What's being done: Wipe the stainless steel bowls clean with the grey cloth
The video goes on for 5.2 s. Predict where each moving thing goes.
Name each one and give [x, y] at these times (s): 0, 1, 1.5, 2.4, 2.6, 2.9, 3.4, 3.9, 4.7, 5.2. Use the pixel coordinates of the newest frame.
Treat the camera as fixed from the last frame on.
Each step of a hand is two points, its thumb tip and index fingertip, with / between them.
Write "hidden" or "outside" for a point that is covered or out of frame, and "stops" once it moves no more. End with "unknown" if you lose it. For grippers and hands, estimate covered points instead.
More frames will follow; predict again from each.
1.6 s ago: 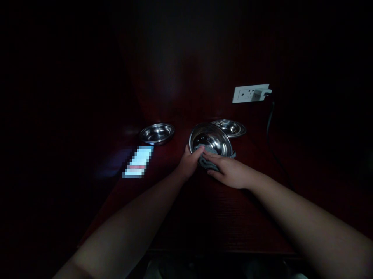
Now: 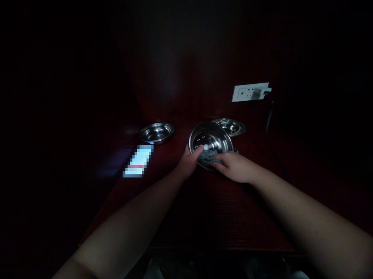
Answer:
left hand: [203, 145]/[200, 139] [204, 145]/[209, 146] [200, 142]/[208, 145] [208, 148]/[208, 145] [212, 153]/[209, 145] [215, 159]/[211, 146] [211, 153]/[209, 145] [207, 148]/[205, 139] [209, 151]/[207, 142] [209, 151]/[207, 142]

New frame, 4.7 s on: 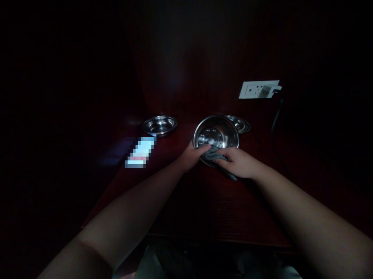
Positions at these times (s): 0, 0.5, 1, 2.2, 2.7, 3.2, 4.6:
right hand: [214, 160]/[214, 164] [217, 163]/[211, 163] stops

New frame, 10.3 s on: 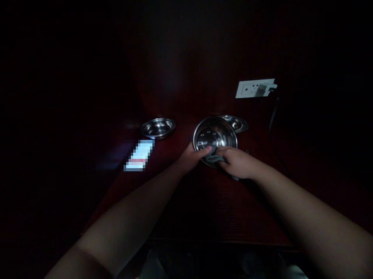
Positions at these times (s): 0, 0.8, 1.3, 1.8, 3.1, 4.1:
grey cloth: [214, 157] [213, 158] [214, 154] [217, 144] [210, 155] [212, 154]
left hand: [213, 148]/[211, 138] [210, 145]/[210, 141] [209, 144]/[210, 141] stops
right hand: [220, 162]/[215, 164] [217, 164]/[205, 163] [219, 160]/[218, 162] [221, 155]/[214, 151] [213, 164]/[199, 157] [215, 164]/[201, 158]

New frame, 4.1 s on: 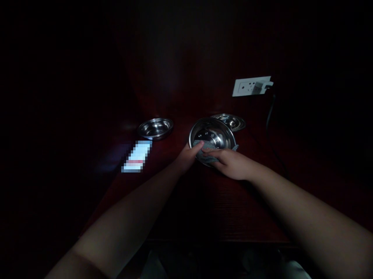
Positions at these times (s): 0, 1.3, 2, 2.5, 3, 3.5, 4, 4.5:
right hand: [212, 163]/[198, 158] [213, 157]/[206, 158] [213, 159]/[207, 159] [213, 160]/[208, 162] stops

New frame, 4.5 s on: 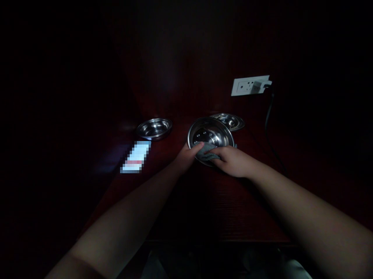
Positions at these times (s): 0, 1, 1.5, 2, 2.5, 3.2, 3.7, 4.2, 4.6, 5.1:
right hand: [212, 160]/[207, 162] [212, 160]/[207, 161] [212, 160]/[208, 162] [213, 157]/[216, 162] [213, 158]/[216, 163] [211, 160]/[210, 164] [212, 155]/[213, 159] [213, 155]/[213, 159] [212, 156]/[211, 160] [211, 159]/[209, 163]

